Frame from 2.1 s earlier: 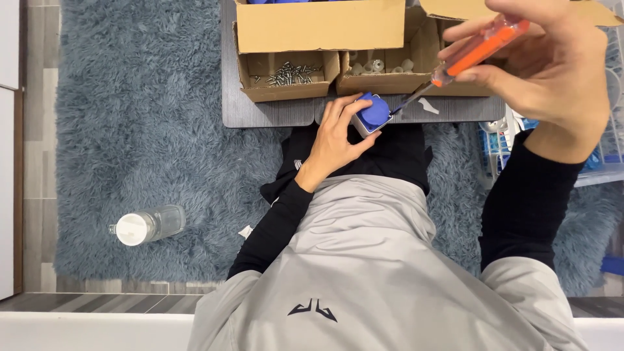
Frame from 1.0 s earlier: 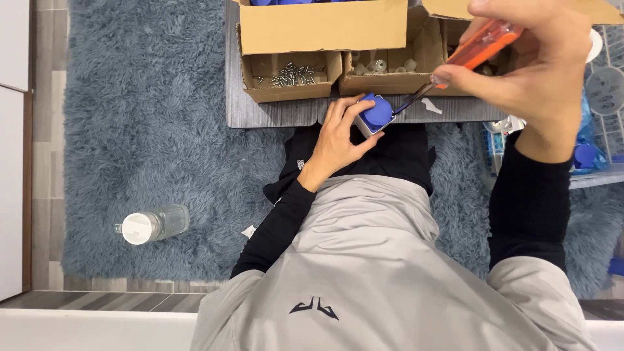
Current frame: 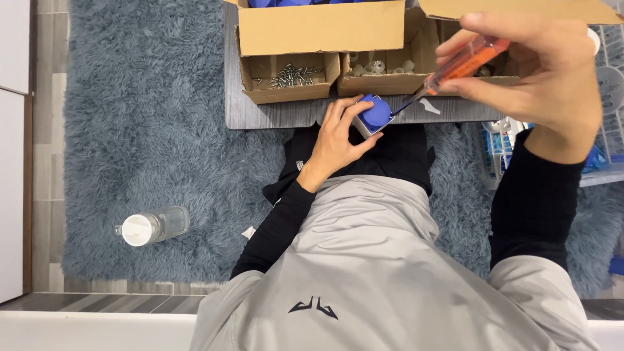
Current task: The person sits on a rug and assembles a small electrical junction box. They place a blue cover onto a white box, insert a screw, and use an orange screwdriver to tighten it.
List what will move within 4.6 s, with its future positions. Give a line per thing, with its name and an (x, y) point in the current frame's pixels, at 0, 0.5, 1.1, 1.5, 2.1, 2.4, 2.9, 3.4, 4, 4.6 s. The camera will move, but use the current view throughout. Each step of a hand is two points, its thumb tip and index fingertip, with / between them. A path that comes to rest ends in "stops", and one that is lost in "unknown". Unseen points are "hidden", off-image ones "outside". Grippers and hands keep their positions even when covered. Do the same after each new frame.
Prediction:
orange screwdriver: (450, 71) (454, 62) (446, 80) (452, 70) (445, 69) (447, 69) (446, 70) (439, 71) (442, 61) (431, 68)
right hand: (445, 91)/(466, 20) (403, 79)/(465, 6) (455, 98)/(444, 38) (406, 79)/(456, 16) (435, 86)/(441, 21) (412, 60)/(447, 21) (464, 74)/(447, 21) (414, 89)/(446, 28) (417, 45)/(468, 18) (443, 63)/(502, 42)

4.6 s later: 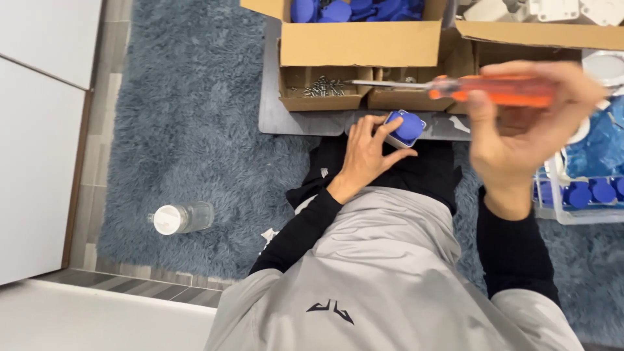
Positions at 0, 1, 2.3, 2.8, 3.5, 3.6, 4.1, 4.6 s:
orange screwdriver: (463, 89) (392, 83) (438, 140) (445, 158) (448, 163) (448, 165) (466, 158) (498, 139)
small metal screw: hidden (320, 75) (331, 142) (351, 155) (364, 159) (363, 164) (374, 164) (405, 171)
left hand: (414, 154)/(397, 120) (404, 140)/(391, 114) (334, 145)/(332, 135) (345, 156)/(349, 151) (356, 164)/(358, 163) (357, 166)/(360, 166) (369, 166)/(370, 169) (406, 141)/(411, 129)
right hand: (475, 84)/(536, 68) (398, 83)/(428, 75) (476, 134)/(500, 129) (486, 155)/(501, 151) (488, 160)/(498, 157) (488, 160)/(497, 156) (500, 154)/(522, 140) (522, 128)/(570, 99)

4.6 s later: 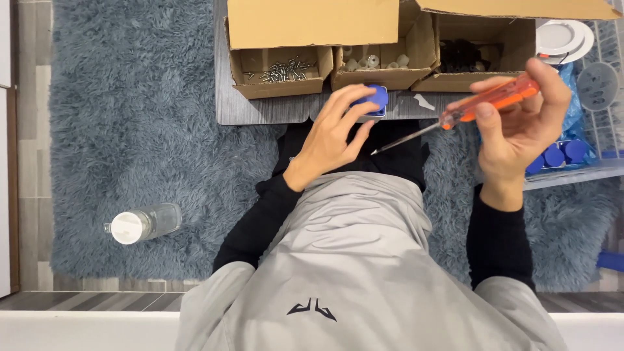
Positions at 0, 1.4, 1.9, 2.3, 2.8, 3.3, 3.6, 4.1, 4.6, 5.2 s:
orange screwdriver: (462, 113) (463, 39) (453, 41) (457, 40) (456, 48) (448, 46) (450, 39) (459, 56) (450, 55) (446, 60)
small metal screw: (373, 153) (393, 102) hidden hidden hidden hidden hidden hidden hidden hidden
left hand: (372, 121)/(376, 108) (386, 115)/(377, 89) (385, 115)/(376, 89) (385, 115)/(376, 89) (385, 115)/(376, 90) (386, 116)/(376, 90) (386, 116)/(377, 90) (386, 118)/(378, 90) (386, 120)/(381, 90) (380, 124)/(379, 92)
right hand: (485, 100)/(530, 67) (446, 30)/outside (468, 40)/outside (434, 50)/(468, 29) (407, 43)/outside (446, 63)/outside (423, 61)/outside (464, 60)/outside (414, 62)/outside (432, 70)/outside

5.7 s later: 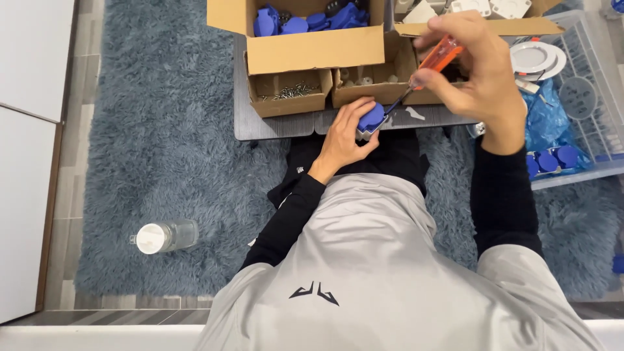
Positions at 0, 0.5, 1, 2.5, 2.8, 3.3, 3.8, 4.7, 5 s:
right hand: (415, 72)/(432, 23) (409, 74)/(434, 26) (417, 71)/(434, 26) (402, 68)/(429, 32) (404, 79)/(427, 28) (410, 79)/(421, 30) (389, 78)/(429, 30) (393, 71)/(424, 31) (386, 69)/(422, 21)

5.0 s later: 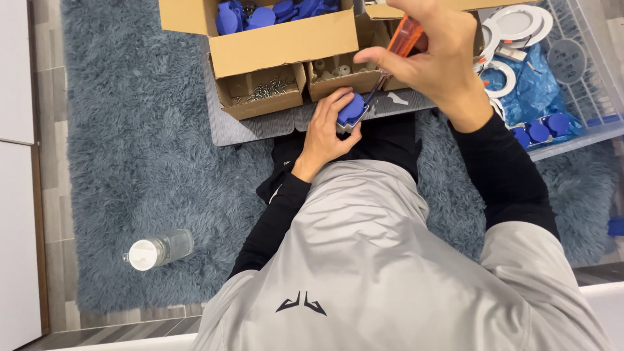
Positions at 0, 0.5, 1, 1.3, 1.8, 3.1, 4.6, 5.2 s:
orange screwdriver: (394, 53) (389, 61) (393, 55) (392, 67) (394, 50) (394, 52) (390, 63) (391, 52)
right hand: (356, 59)/(387, 2) (388, 68)/(379, 21) (356, 67)/(379, 11) (409, 62)/(374, 19) (362, 50)/(383, 7) (355, 69)/(393, 7) (403, 59)/(375, 11) (351, 58)/(390, 6)

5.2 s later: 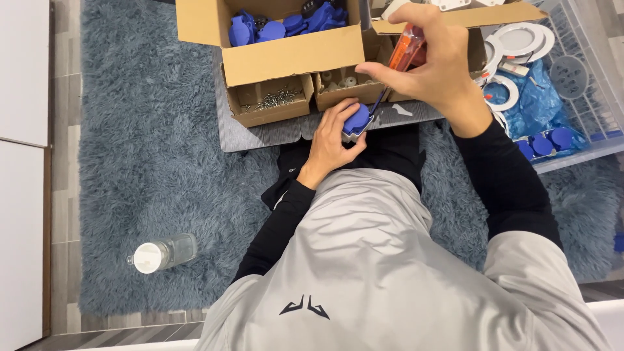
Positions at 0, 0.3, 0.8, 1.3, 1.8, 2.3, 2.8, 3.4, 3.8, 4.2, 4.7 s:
orange screwdriver: (395, 64) (395, 63) (395, 66) (404, 50) (329, 90) (324, 86) (397, 95) (412, 111) (419, 109) (433, 96) (427, 69)
white junction box with blue cover: (356, 122) (356, 120) (355, 122) (355, 122) (348, 120) (343, 122) (339, 119) stops
small metal screw: hidden hidden hidden hidden hidden hidden (298, 94) (310, 116) (313, 121) (329, 128) (364, 118)
left hand: (364, 133)/(357, 105) (364, 133)/(357, 105) (364, 133)/(356, 107) (364, 132)/(355, 104) (363, 133)/(348, 105) (359, 134)/(340, 109) (294, 119)/(283, 101) (311, 122)/(314, 113) (314, 126)/(314, 119) (330, 133)/(330, 128) (351, 132)/(340, 105)
right hand: (357, 69)/(394, 21) (393, 68)/(381, 23) (367, 70)/(397, 23) (409, 35)/(432, 17) (332, 94)/(352, 78) (328, 87)/(344, 73) (425, 94)/(443, 88) (448, 106)/(460, 98) (455, 101)/(470, 89) (464, 82)/(495, 58) (451, 54)/(494, 6)

